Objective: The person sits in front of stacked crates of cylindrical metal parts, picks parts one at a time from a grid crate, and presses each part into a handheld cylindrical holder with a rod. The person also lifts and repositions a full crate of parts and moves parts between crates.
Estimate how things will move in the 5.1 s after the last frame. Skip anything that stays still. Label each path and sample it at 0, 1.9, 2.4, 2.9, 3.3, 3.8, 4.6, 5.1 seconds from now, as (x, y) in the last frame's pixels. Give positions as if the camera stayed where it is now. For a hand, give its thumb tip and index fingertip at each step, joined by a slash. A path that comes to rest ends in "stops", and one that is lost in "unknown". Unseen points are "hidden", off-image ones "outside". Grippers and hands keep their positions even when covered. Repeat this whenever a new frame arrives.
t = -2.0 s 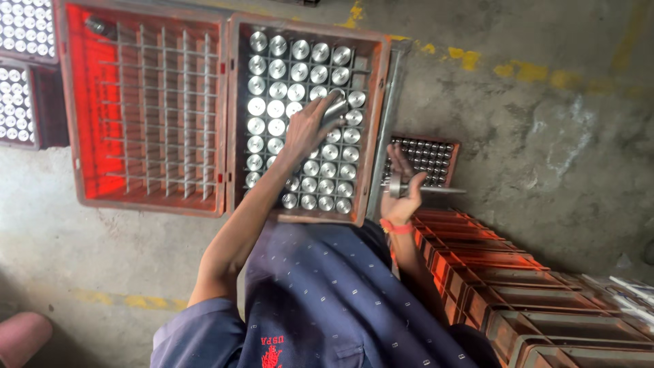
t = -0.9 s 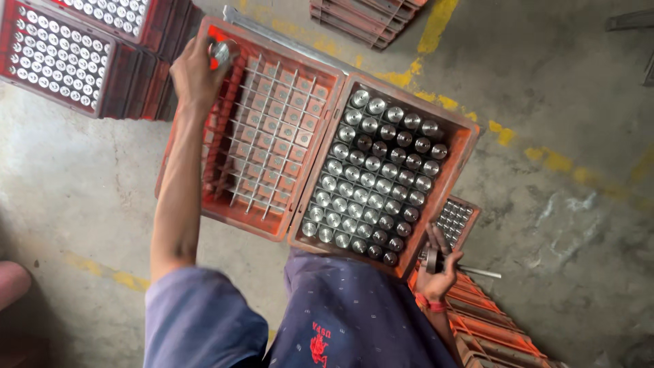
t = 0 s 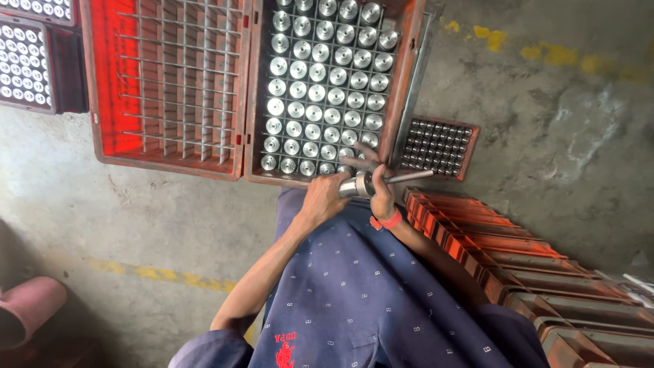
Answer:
cylindrical metal holder with rod: (374, 182) (362, 196) (382, 194) (403, 193) (421, 192) (458, 147) (431, 162) (443, 176)
worn red crate of metal cylinders: (327, 82) (336, 66) (327, 68) (317, 69) (356, 119) (363, 143) (337, 159) (351, 171)
right hand: (385, 165)/(349, 161) (354, 175)/(369, 175) unknown

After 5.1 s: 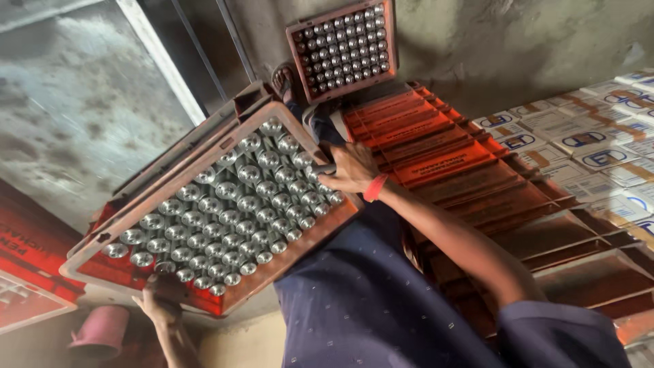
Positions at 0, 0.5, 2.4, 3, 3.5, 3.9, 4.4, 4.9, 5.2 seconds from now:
cylindrical metal holder with rod: (323, 162) hidden hidden (334, 223) (238, 246) (19, 236) (23, 250) (195, 186) (176, 194)
worn red crate of metal cylinders: (215, 213) (311, 158) hidden hidden hidden hidden hidden hidden hidden
orange crate with mostly empty grid: (22, 291) (22, 291) (22, 291) (22, 291) (22, 291) outside outside (70, 212) (55, 227)
left hand: (149, 277)/(159, 276) (284, 227)/(267, 217) unknown
right hand: (321, 176)/(324, 157) (361, 110)/(363, 100) (295, 185)/(306, 174) (305, 218)/(310, 219) (209, 225)/(209, 234) outside outside/(17, 254) (163, 197)/(177, 184) (144, 207)/(158, 182)

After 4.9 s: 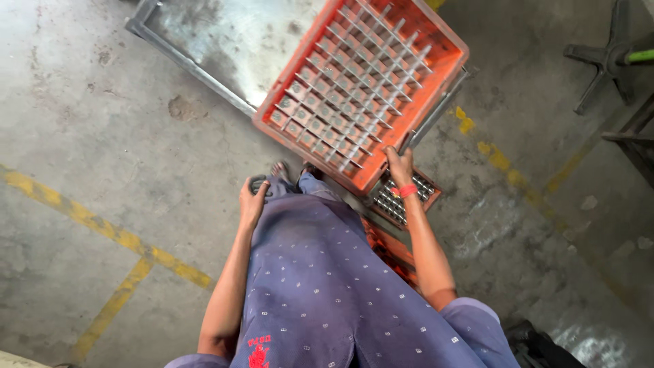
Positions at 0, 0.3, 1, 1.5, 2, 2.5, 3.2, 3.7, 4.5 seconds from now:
cylindrical metal holder with rod: (404, 147) (400, 140) (428, 157) (421, 139) (405, 125) (402, 121) (389, 86) (412, 124) hidden
orange crate with mostly empty grid: (362, 87) (359, 81) (359, 77) (360, 77) (330, 50) (323, 50) (320, 49) (332, 67) (293, 54)
left hand: (271, 172)/(267, 168) (268, 172)/(267, 173) (306, 144)/(331, 145) (302, 147)/(330, 156) (275, 137)/(302, 145) (271, 135)/(299, 143) (257, 268)/(259, 273) (185, 189)/(189, 191) (98, 122)/(102, 128)
right hand: (381, 134)/(383, 137) (378, 126)/(383, 126) (426, 114)/(417, 128) (408, 101)/(402, 119) (383, 88)/(387, 110) (381, 85)/(380, 106) (352, 78)/(378, 76) (386, 101)/(410, 104) (442, 86)/(461, 106)

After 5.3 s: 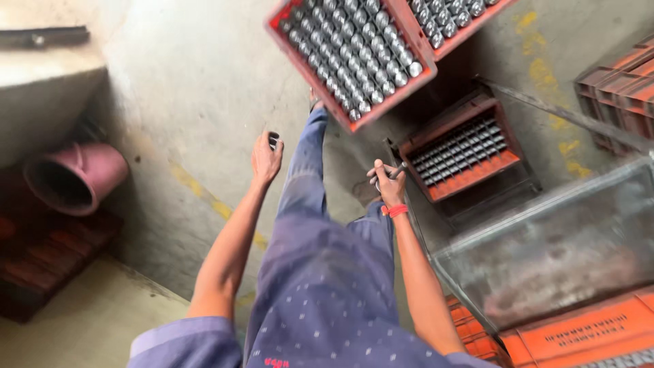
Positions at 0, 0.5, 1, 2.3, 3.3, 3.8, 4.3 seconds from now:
cylindrical metal holder with rod: (386, 176) (397, 128) (362, 158) (394, 292) (398, 302) (427, 335) outside
red crate of drilled metal cylinders: (349, 53) (350, 70) (343, 80) (337, 213) (491, 237) (522, 258) (566, 287)
shiny metal cylinder: hidden hidden hidden hidden (433, 303) (459, 312) (496, 325)
shiny metal cylinder: hidden hidden hidden hidden (472, 311) (503, 330) (546, 357)
shiny metal cylinder: hidden hidden hidden hidden (489, 304) (517, 320) (554, 342)
right hand: (372, 153)/(365, 165) (379, 102)/(384, 111) (356, 138)/(365, 138) (382, 286)/(390, 283) (403, 285)/(400, 281) (424, 323)/(416, 325) outside/(580, 367)

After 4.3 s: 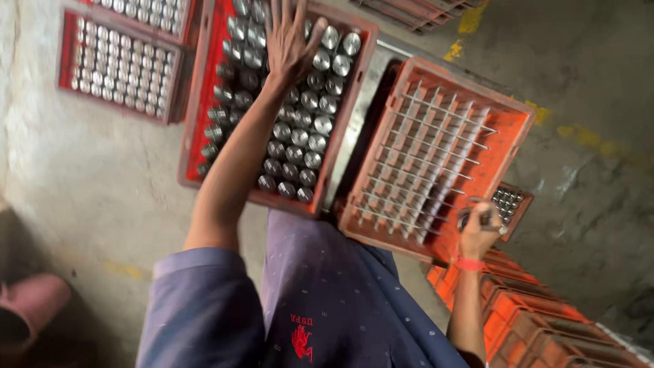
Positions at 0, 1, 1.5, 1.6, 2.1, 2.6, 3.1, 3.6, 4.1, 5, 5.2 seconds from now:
cylindrical metal holder with rod: (471, 221) (469, 179) (472, 181) (472, 180) (467, 179) (470, 177) (505, 222) (380, 232) (392, 234) (419, 234) (409, 219)
orange crate with mostly empty grid: (434, 162) (412, 142) (417, 142) (418, 143) (417, 143) (419, 148) (421, 160) stops
red crate of drilled metal cylinders: (278, 102) (276, 121) (279, 123) (278, 124) (281, 117) (281, 127) (280, 138) stops
shiny metal cylinder: (305, 194) (299, 190) (301, 193) (300, 191) (299, 191) (298, 192) (305, 193) (319, 198) (314, 201) (397, 238) (390, 237)
left hand: (332, 16)/outside (205, 114)/(186, 119) (203, 125)/(181, 124) (204, 125)/(182, 130) (202, 121)/(184, 123) (204, 122)/(186, 128) (249, 173)/(246, 157) (315, 202)/(327, 190) (311, 203)/(311, 193) (400, 244)/(394, 228) (398, 246)/(387, 223)
right hand: (480, 202)/(471, 202) (446, 175)/(448, 177) (449, 181)/(455, 188) (450, 178)/(454, 182) (445, 178)/(450, 185) (448, 176)/(450, 177) (531, 202)/(511, 205) (383, 213)/(369, 222) (394, 216)/(385, 218) (411, 215)/(409, 209) (401, 206)/(399, 200)

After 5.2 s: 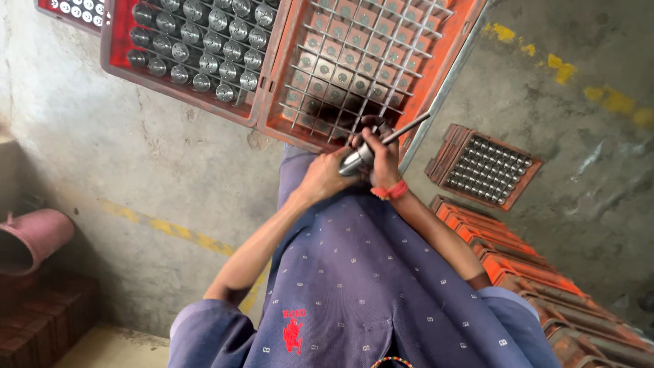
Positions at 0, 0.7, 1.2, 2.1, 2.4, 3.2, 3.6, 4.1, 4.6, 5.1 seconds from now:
cylindrical metal holder with rod: (374, 147) (386, 151) (374, 149) (387, 155) (402, 139) (392, 149) (383, 146) (382, 148) (379, 149) (401, 137)
shiny metal cylinder: (350, 164) (293, 123) (287, 119) stops
shiny metal cylinder: (248, 80) (248, 80) (246, 84) (367, 165) (335, 151) (305, 129) stops
shiny metal cylinder: (253, 59) (253, 59) (253, 59) (253, 59) (253, 59) (253, 59) (259, 59) (248, 75) (356, 157) (333, 139)
left hand: (360, 177)/(352, 153) (286, 120)/(290, 114) (259, 102)/(250, 78) (368, 176)/(364, 154) (342, 158)/(331, 133) (312, 132)/(316, 123) (271, 75)/(269, 50) (287, 91)/(282, 81) (360, 168)/(357, 149) (333, 153)/(332, 125)
right hand: (366, 131)/(364, 125) (394, 129)/(388, 126) (379, 130)/(369, 135) (377, 137)/(376, 131) (400, 118)/(401, 115) (393, 130)/(392, 124) (381, 126)/(380, 120) (379, 131)/(378, 122) (373, 127)/(373, 121) (399, 118)/(400, 112)

